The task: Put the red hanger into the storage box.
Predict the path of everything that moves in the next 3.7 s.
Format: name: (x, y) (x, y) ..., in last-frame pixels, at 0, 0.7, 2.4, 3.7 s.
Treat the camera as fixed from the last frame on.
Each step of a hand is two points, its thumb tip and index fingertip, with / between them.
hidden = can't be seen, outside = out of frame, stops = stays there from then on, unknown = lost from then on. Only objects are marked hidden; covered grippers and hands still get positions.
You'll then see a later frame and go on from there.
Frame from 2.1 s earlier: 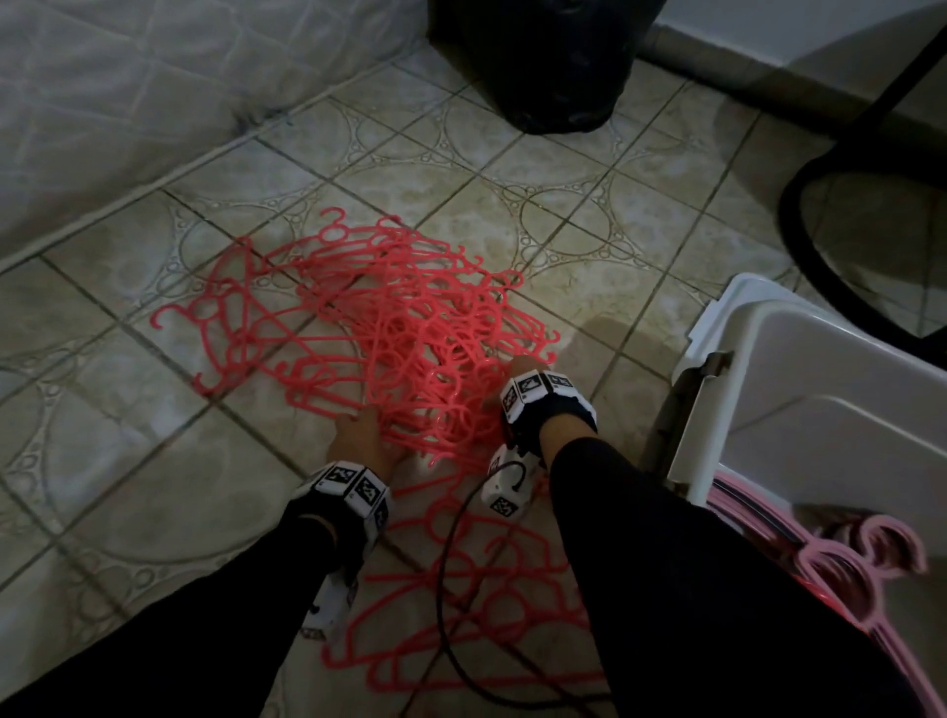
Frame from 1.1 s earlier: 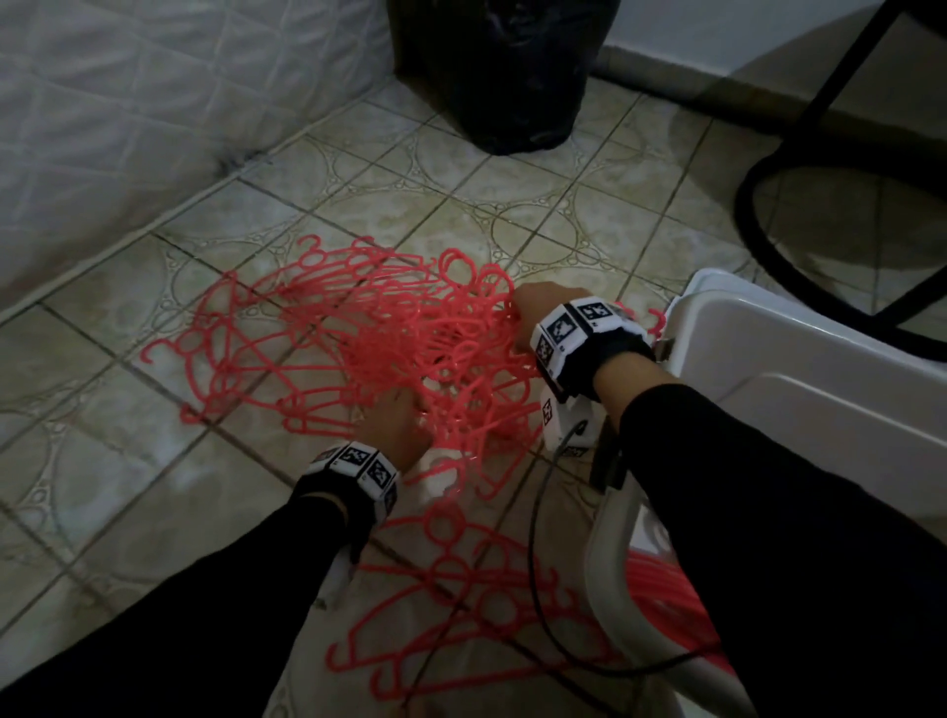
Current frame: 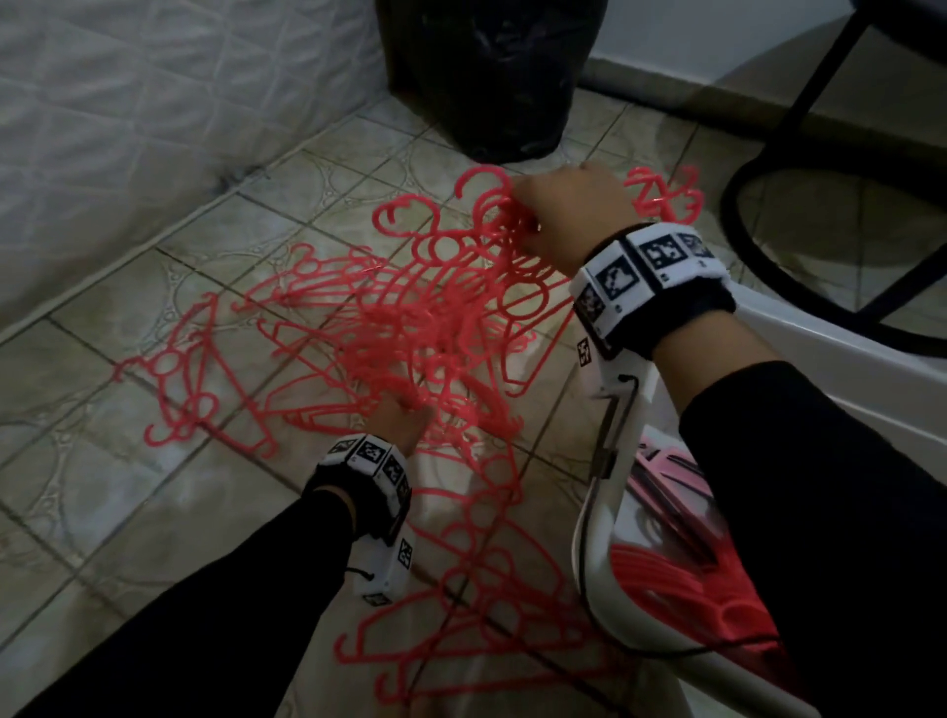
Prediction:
tangled bunch of red hangers: (451, 308) (479, 272) (427, 297) (419, 256)
left hand: (436, 407)/(421, 416) (365, 382)/(370, 399) (325, 299)/(413, 333) (469, 197)/(462, 244)
right hand: (518, 218)/(513, 201) (577, 202)/(582, 172) (478, 282)/(494, 294) (449, 303)/(464, 216)

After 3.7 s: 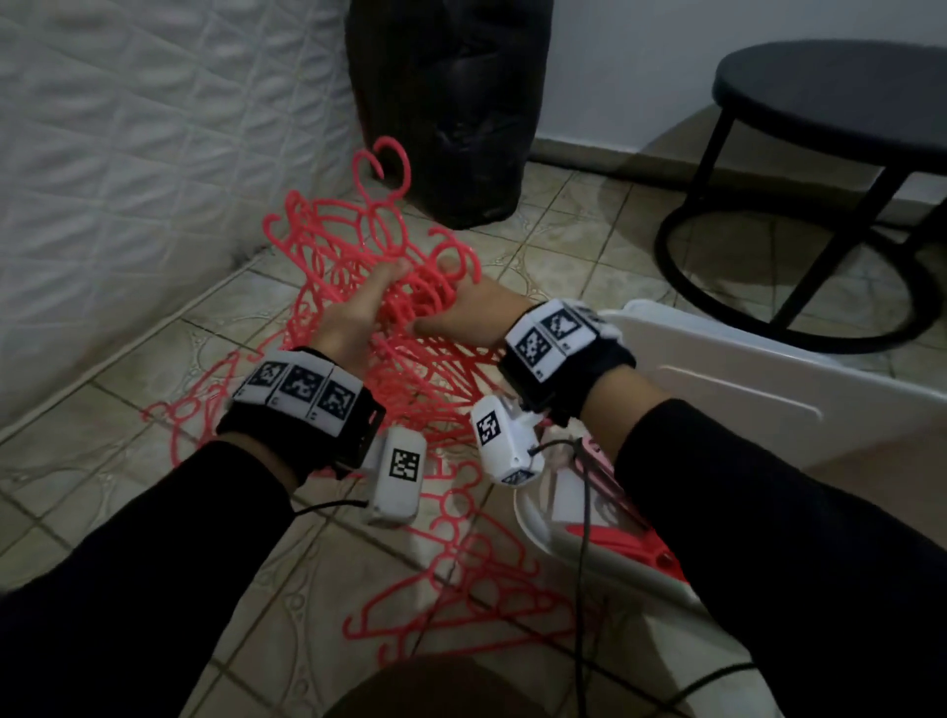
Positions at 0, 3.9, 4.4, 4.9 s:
tangled bunch of red hangers: (388, 296) (784, 312) (724, 452) (784, 444)
left hand: (413, 256)/(419, 287) (864, 149)/outside (771, 352)/(777, 383) (812, 323)/(769, 391)
right hand: (408, 323)/(417, 269) (778, 454)/(784, 460) (779, 517)/(766, 517) (901, 370)/(853, 405)

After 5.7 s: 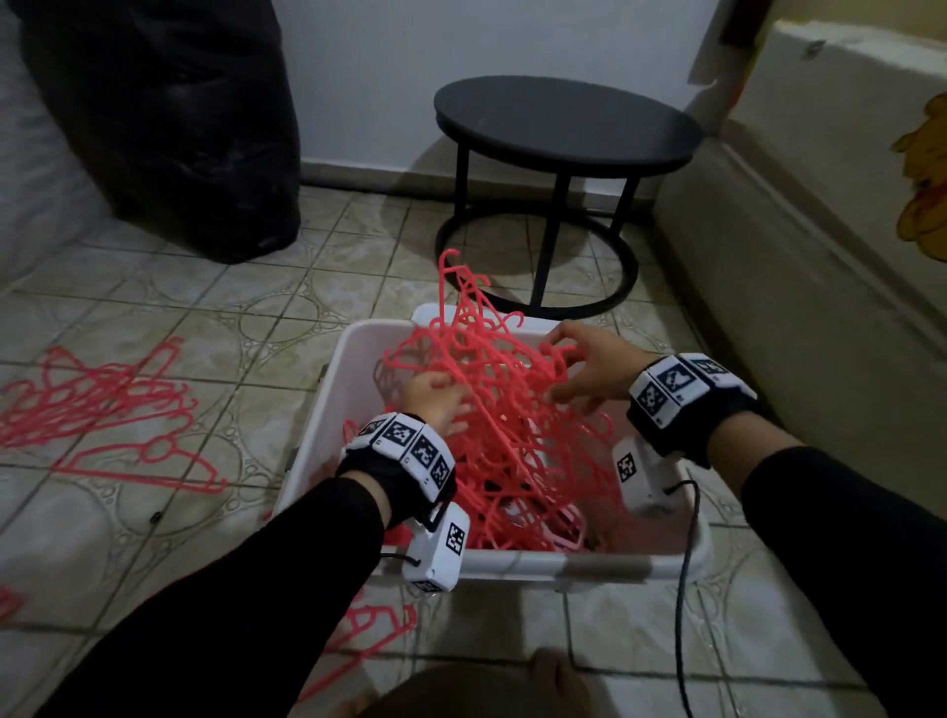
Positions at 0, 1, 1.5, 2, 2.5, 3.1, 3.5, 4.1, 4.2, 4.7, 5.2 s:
tangled bunch of red hangers: (500, 407) (489, 412) (507, 414) (514, 416) (524, 414) (512, 410) (514, 407) (503, 411) (502, 410) (492, 401) (493, 408)
left hand: (468, 389)/(466, 382) (433, 356)/(440, 367) (486, 288)/(494, 299) (502, 342)/(510, 354) (501, 361)/(505, 373) (513, 401)/(507, 409) (483, 388)/(494, 386) (464, 357)/(471, 372) (460, 357)/(466, 372) (478, 376)/(472, 391) (473, 356)/(463, 372)
right hand: (548, 401)/(543, 355) (559, 404)/(557, 390) (567, 413)/(564, 376) (543, 406)/(536, 366) (602, 360)/(606, 368) (553, 365)/(557, 367) (576, 355)/(578, 358) (547, 367)/(558, 371) (545, 362)/(549, 372) (518, 346)/(519, 341) (515, 352)/(515, 353)

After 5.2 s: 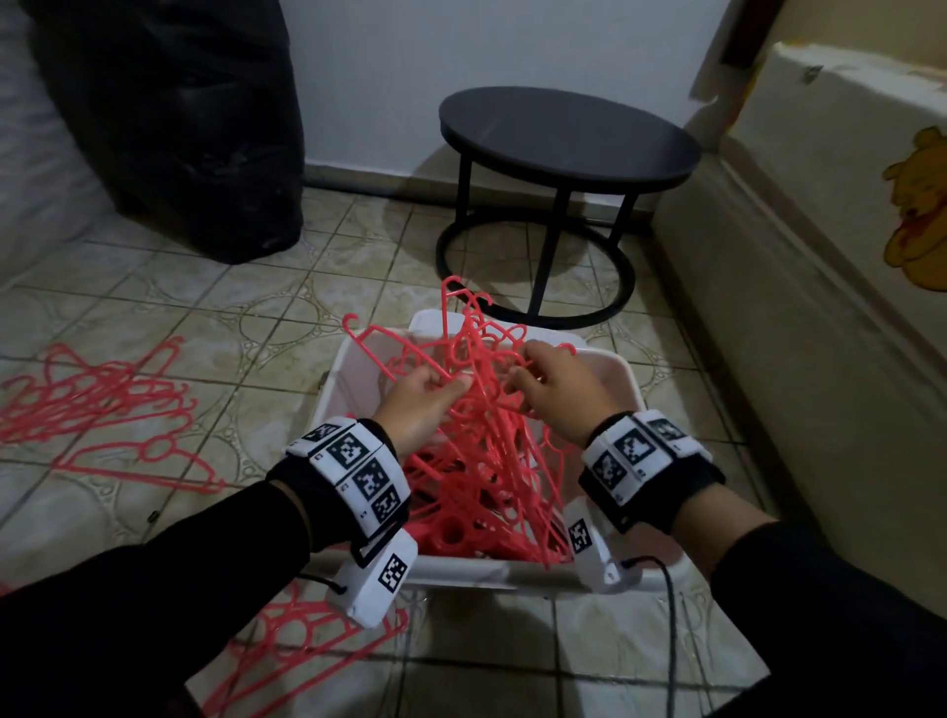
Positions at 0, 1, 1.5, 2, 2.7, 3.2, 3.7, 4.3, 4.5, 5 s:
tangled bunch of red hangers: (488, 422) (482, 423) (483, 422) (483, 431) (483, 423) (476, 423) (474, 430) (469, 435) (475, 442) (482, 448)
small stack of red hangers: (407, 355) (387, 358) (381, 365) (375, 351) (410, 376) (420, 379) (392, 396) (403, 401) (412, 399) (437, 372)
left hand: (470, 371)/(460, 386) (443, 364)/(436, 391) (430, 363)/(435, 398) (372, 293)/(383, 307) (410, 344)/(432, 337) (399, 293)/(455, 351) (399, 322)/(399, 351) (423, 341)/(426, 368) (431, 341)/(435, 372) (427, 306)/(448, 335)
right hand: (511, 368)/(511, 369) (541, 345)/(526, 345) (527, 360)/(519, 358) (537, 405)/(530, 391) (409, 439)/(440, 428) (424, 433)/(459, 427) (522, 364)/(531, 367) (523, 395)/(513, 376) (521, 426)/(514, 409) (501, 389)/(488, 384)

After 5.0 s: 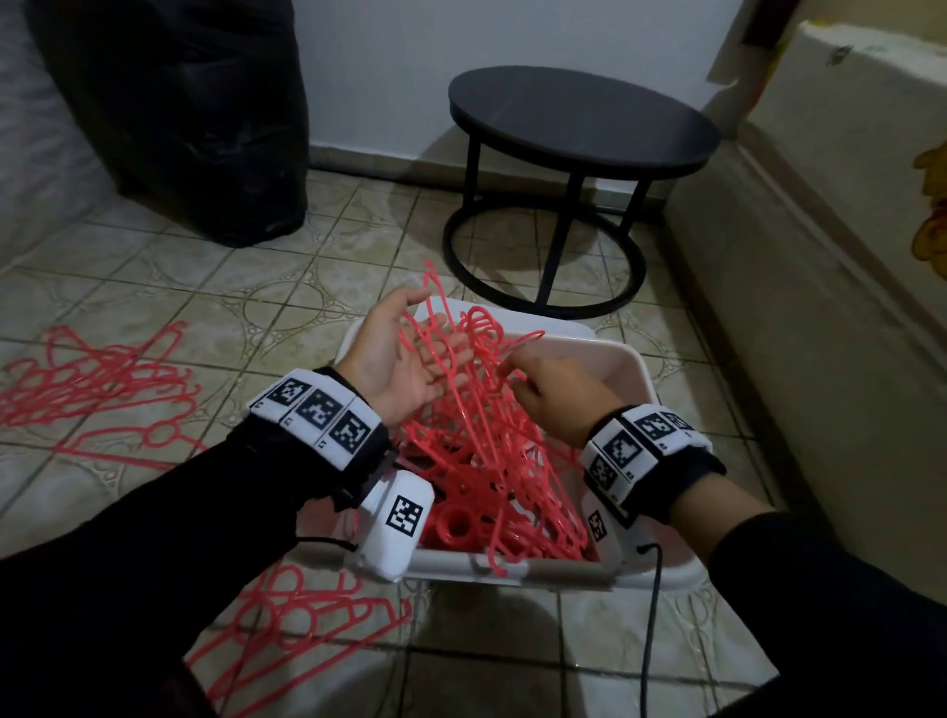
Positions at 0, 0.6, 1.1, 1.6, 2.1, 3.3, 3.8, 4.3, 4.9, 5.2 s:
tangled bunch of red hangers: (491, 441) (489, 442) (497, 444) (486, 446) (497, 448) (463, 451) (481, 452) (461, 484) stops
small stack of red hangers: (447, 363) (444, 318) (451, 333) (431, 308) (430, 358) (433, 357) (438, 362) (434, 352) (481, 359) (483, 356)
left hand: (438, 294)/(459, 324) (409, 255)/(438, 278) (452, 283)/(466, 300) (423, 255)/(439, 274) (452, 287)/(463, 320) (465, 354)/(469, 336) (455, 354)/(464, 338) (440, 350)/(450, 324) (497, 349)/(512, 347) (518, 386)/(522, 352)
right hand: (512, 381)/(498, 376) (519, 373)/(505, 376) (506, 370)/(498, 378) (505, 372)/(490, 372) (572, 334)/(567, 339) (483, 368)/(447, 338) (510, 373)/(502, 345) (547, 314)/(535, 314) (523, 345)/(520, 351) (509, 357)/(512, 359)

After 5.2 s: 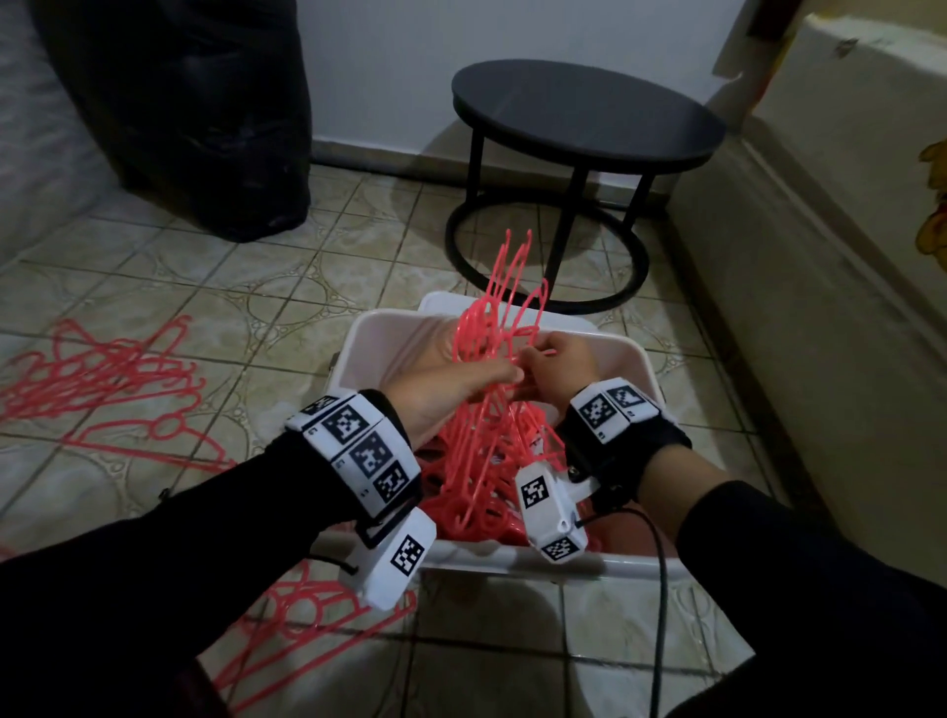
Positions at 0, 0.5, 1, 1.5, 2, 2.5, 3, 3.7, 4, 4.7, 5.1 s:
small stack of red hangers: (488, 348) (440, 311) (455, 334) (464, 340) (447, 316) (431, 299) (395, 286) (462, 305) (436, 293) (414, 296) (414, 289)
left hand: (524, 377)/(527, 344) (445, 325)/(456, 310) (483, 328)/(472, 348) (484, 319)/(479, 346) (467, 300)/(457, 328) (449, 296)/(427, 309) (409, 254)/(408, 274) (490, 263)/(496, 295) (448, 258)/(456, 279) (408, 265)/(413, 276) (411, 260)/(426, 263)
right hand: (514, 350)/(516, 351) (532, 345)/(539, 307) (543, 302)/(549, 296) (536, 313)/(550, 300) (522, 329)/(515, 305) (514, 321)/(508, 305) (552, 288)/(548, 281) (495, 287)/(494, 283) (481, 320)/(480, 303) (524, 376)/(530, 378) (535, 368)/(520, 367)

